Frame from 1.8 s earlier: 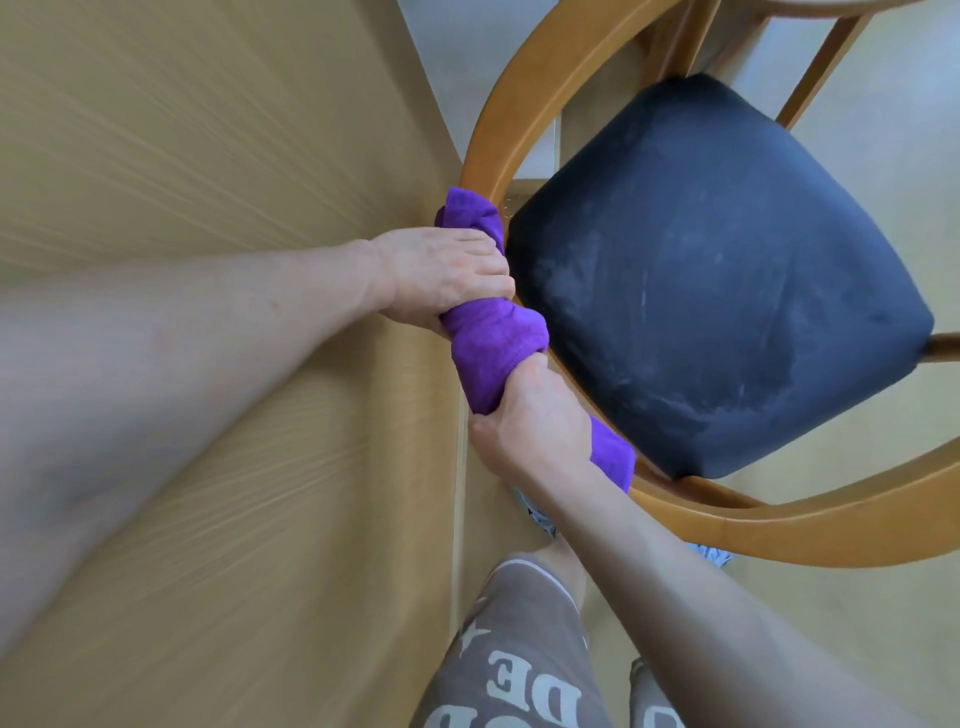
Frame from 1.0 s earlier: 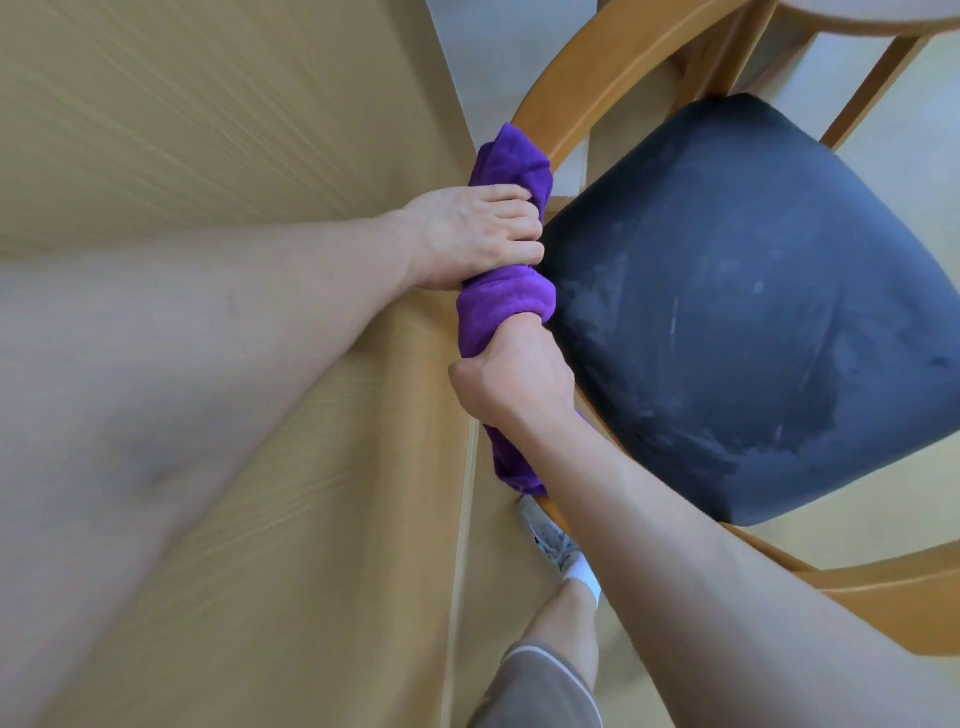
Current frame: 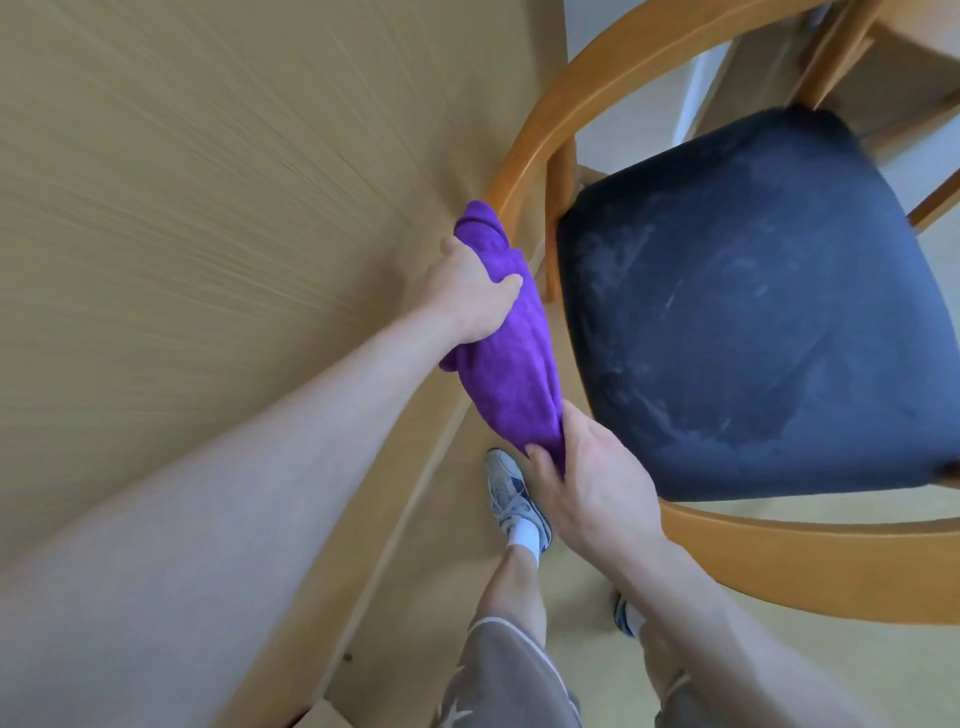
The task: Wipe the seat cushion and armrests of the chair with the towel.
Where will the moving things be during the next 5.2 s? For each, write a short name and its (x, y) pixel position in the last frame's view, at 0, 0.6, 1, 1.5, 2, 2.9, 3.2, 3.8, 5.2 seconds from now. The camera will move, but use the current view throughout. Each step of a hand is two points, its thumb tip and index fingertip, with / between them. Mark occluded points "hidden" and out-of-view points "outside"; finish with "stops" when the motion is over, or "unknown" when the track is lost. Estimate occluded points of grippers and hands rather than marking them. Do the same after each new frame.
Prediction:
purple towel: (513, 353) (501, 283) (510, 231) (537, 187) (533, 187) (505, 281) (511, 324) (582, 420) (510, 282)
left hand: (513, 268)/(456, 251) (523, 216)/(496, 170) (565, 156)/(539, 86) (587, 119)/(566, 58) (586, 108)/(570, 56) (537, 202)/(500, 149) (518, 227)/(469, 187) (539, 355)/(447, 320) (525, 209)/(492, 203)
right hand: (535, 444)/(555, 445) (470, 356)/(499, 352) (454, 271)/(487, 278) (467, 231)/(490, 231) (472, 229)/(498, 228) (469, 366)/(510, 344) (500, 428)/(533, 402) (645, 540)/(651, 513) (469, 352)/(493, 332)

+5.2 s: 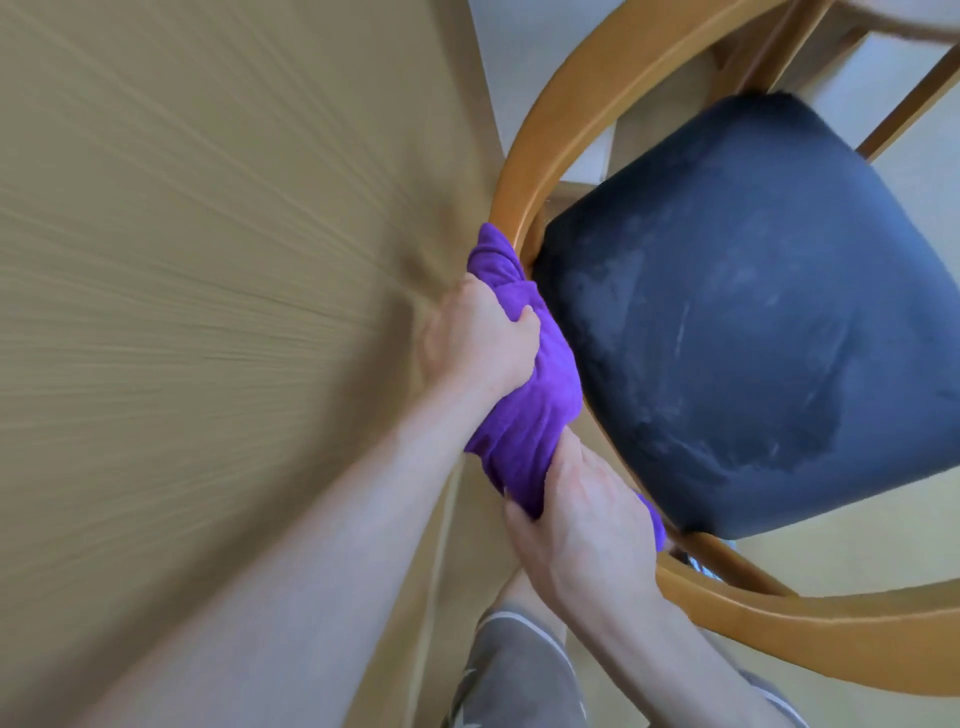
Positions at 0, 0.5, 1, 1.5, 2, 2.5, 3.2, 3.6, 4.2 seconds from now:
purple towel: (537, 393) (519, 312) (522, 268) (547, 186) (665, 93) (681, 44) (712, 40) (737, 27) outside
left hand: (525, 296)/(479, 292) (549, 214)/(495, 158) (576, 177)/(536, 77) (635, 117)/outside (745, 24)/outside (646, 65)/outside (742, 31)/outside outside outside
right hand: (518, 495)/(543, 470) (483, 384)/(504, 369) (463, 347)/(493, 311) (470, 253)/(507, 224) (683, 176)/(679, 140) outside outside outside outside

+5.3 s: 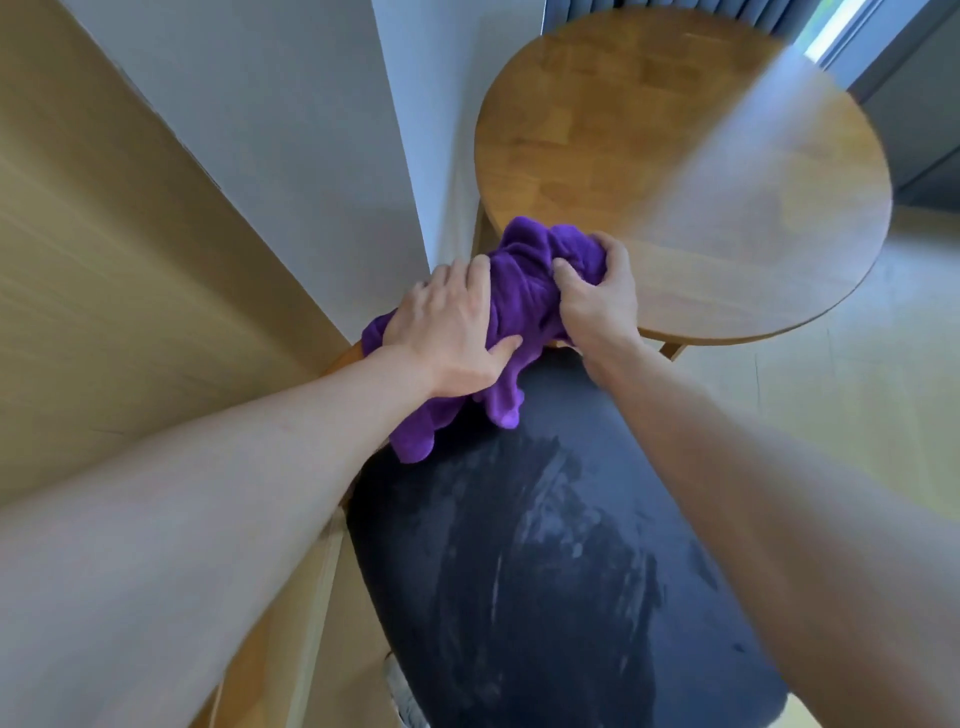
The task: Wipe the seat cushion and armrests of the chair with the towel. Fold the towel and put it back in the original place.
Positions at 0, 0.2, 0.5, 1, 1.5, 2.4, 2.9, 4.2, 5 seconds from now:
purple towel: (510, 318) (513, 314) (519, 299) (522, 320) (413, 359) outside outside outside hidden
left hand: (516, 337)/(479, 271) (522, 334)/(481, 276) (559, 316)/(512, 273) (569, 270)/(501, 286) (436, 387)/(373, 319) outside outside outside unknown
right hand: (561, 258)/(588, 235) (547, 266)/(574, 246) (542, 232)/(554, 262) (576, 219)/(575, 240) (421, 310)/(441, 296) (146, 693)/(177, 688) outside outside unknown

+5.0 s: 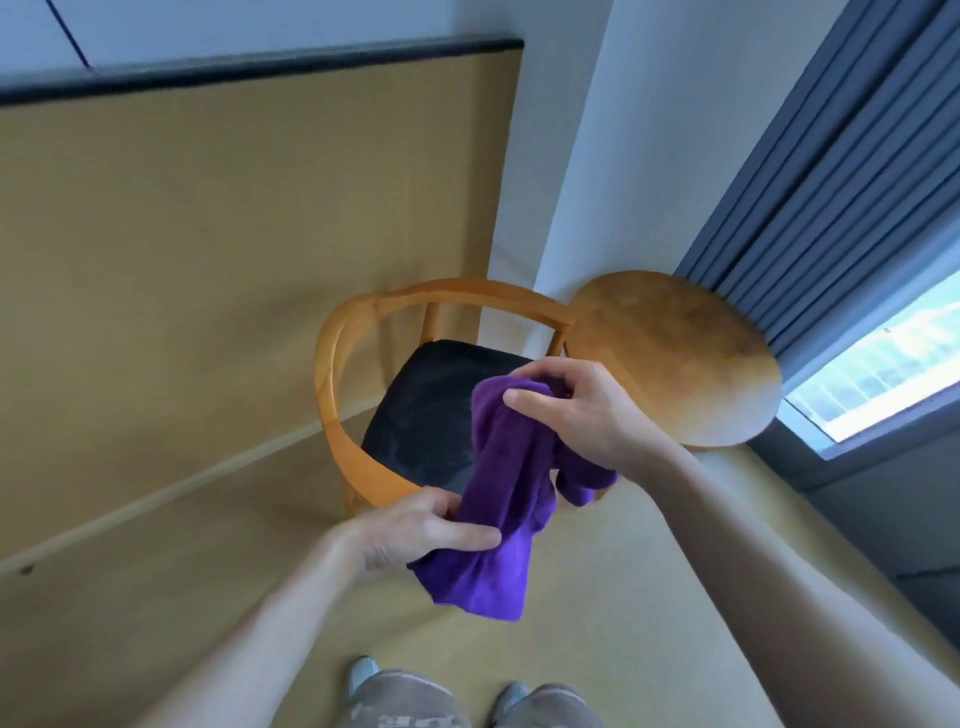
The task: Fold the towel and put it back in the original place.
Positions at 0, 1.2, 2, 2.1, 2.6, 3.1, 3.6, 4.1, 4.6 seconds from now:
purple towel: (507, 488) (520, 351) (462, 219) (458, 229) (482, 167) (496, 80) outside outside (768, 97)
left hand: (503, 533)/(502, 527) (456, 208)/(478, 219) (331, 6)/outside outside outside outside outside unknown
right hand: (508, 385)/(504, 383) (636, 264)/(610, 261) (686, 111)/(685, 61) (700, 103)/(700, 56) (779, 62)/(763, 34) outside outside outside outside/(942, 91)

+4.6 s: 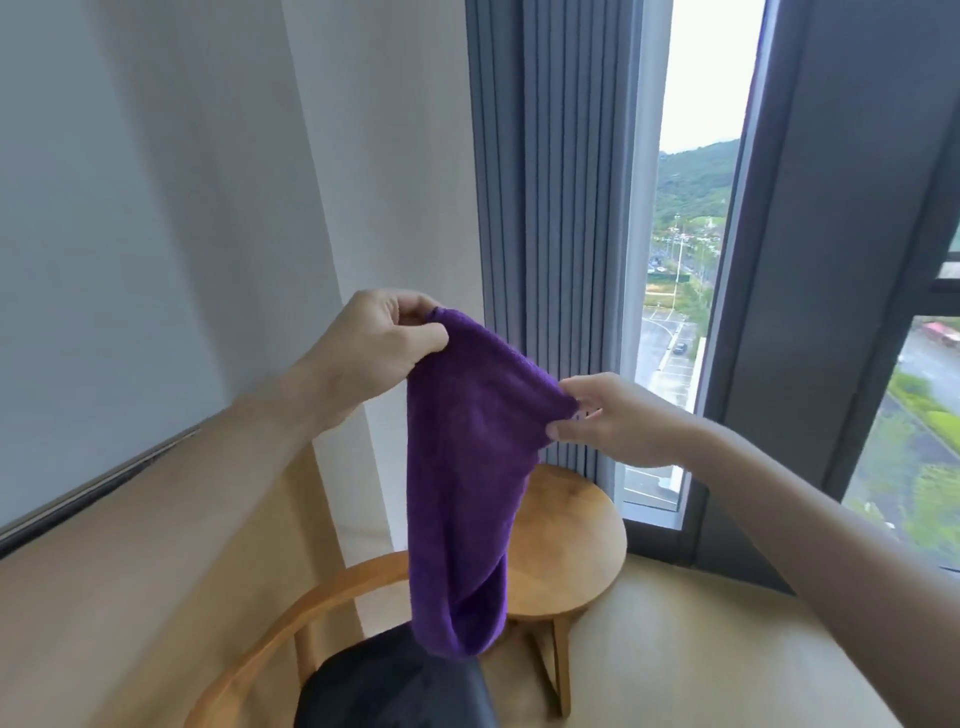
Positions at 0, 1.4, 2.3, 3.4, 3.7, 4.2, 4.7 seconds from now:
purple towel: (473, 465) outside outside hidden hidden hidden hidden
left hand: (441, 345)/(459, 344) outside outside unknown
right hand: (547, 428)/(538, 423) outside outside unknown

